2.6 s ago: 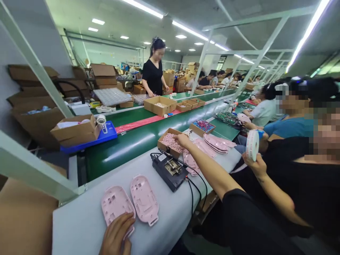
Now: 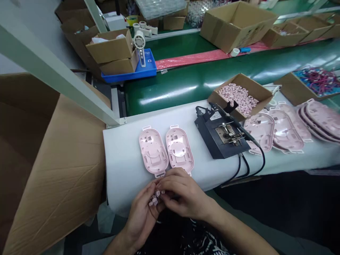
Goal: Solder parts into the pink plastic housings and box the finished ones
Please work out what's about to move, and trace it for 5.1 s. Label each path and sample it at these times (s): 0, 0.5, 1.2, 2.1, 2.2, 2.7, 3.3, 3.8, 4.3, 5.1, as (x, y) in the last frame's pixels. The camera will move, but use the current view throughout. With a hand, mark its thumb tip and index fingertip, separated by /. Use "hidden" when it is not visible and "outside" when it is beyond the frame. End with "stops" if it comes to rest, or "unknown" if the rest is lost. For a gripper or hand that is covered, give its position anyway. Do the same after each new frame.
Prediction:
pink plastic housing: (179, 149) (179, 149) (179, 149) (179, 149) (179, 149) (179, 149) (178, 153) (178, 153) (179, 154) (177, 160)
handful of small pink parts: (156, 198) (129, 162) hidden (132, 172) (134, 179) (146, 176) hidden hidden hidden hidden
left hand: (156, 183)/(160, 179) (136, 158)/(139, 158) (137, 153)/(145, 144) (119, 158)/(137, 147) (125, 160)/(141, 149) (144, 160)/(156, 168) (163, 159)/(168, 158) (166, 152)/(169, 148) (165, 154)/(166, 154) (167, 144)/(165, 147)
right hand: (164, 194)/(158, 189) (146, 143)/(146, 140) (148, 135)/(140, 129) (132, 171)/(128, 164) (136, 182)/(133, 178) (148, 184)/(144, 183) (174, 141)/(171, 138) (175, 133)/(169, 130) (170, 142)/(168, 141) (164, 145)/(166, 145)

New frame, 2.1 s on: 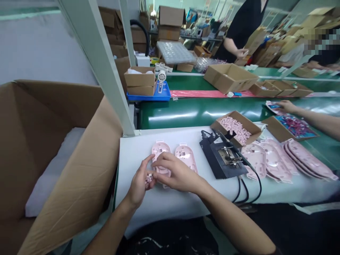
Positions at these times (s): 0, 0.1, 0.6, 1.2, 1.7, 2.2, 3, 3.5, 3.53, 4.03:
pink plastic housing: (186, 159) (186, 159) (186, 159) (187, 168) (188, 167) (188, 169) (190, 172) (189, 168) stops
handful of small pink parts: (149, 178) (152, 184) (164, 182) hidden hidden hidden hidden hidden hidden hidden
left hand: (142, 162)/(152, 157) (148, 165)/(156, 160) (162, 167)/(170, 177) (178, 169)/(180, 170) (178, 165)/(180, 163) (176, 167)/(176, 168) (180, 158)/(176, 161) (177, 159)/(175, 155) stops
right hand: (155, 174)/(151, 168) (156, 185)/(153, 182) (169, 186)/(166, 186) (184, 157)/(182, 153) (186, 150)/(181, 146) (180, 158)/(178, 156) (179, 158)/(180, 158) (184, 151)/(182, 151) (184, 151)/(181, 152) (184, 149)/(177, 144)

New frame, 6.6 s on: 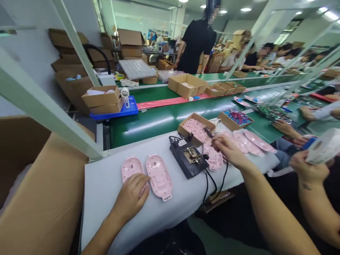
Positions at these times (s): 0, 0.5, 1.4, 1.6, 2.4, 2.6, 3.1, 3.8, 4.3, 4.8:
pink plastic housing: (159, 177) (156, 170) (158, 171) (158, 172) (158, 177) stops
soldering iron: (215, 140) (177, 164) (179, 174) (178, 174) (175, 171) (156, 179) (153, 179) (151, 180) (149, 178) (199, 151)
left hand: (147, 185)/(150, 178) (158, 182)/(160, 177) (157, 182)/(161, 176) (157, 182)/(161, 176) (155, 189)/(156, 178) (143, 202)/(142, 184) (141, 208)/(139, 189) (140, 208)/(139, 189) (139, 206)/(138, 190) (136, 193)/(135, 184)
right hand: (214, 143)/(210, 140) (184, 166)/(174, 158) (171, 173)/(170, 169) (171, 172)/(169, 169) (164, 169)/(164, 167) (146, 175)/(147, 178) (141, 175)/(144, 179) (140, 176)/(142, 180) (140, 176)/(142, 179) (198, 146)/(191, 143)

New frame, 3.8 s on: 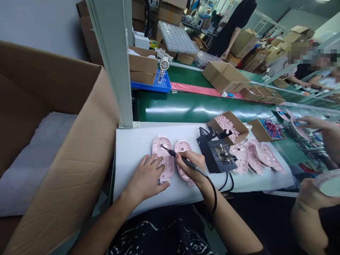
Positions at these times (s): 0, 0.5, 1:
soldering iron: (187, 161) (184, 159) (239, 149)
left hand: (169, 183)/(167, 166) (168, 181)/(166, 166) (168, 168)/(168, 161)
right hand: (178, 155)/(179, 159) (178, 155)/(178, 159) (238, 144)/(232, 139)

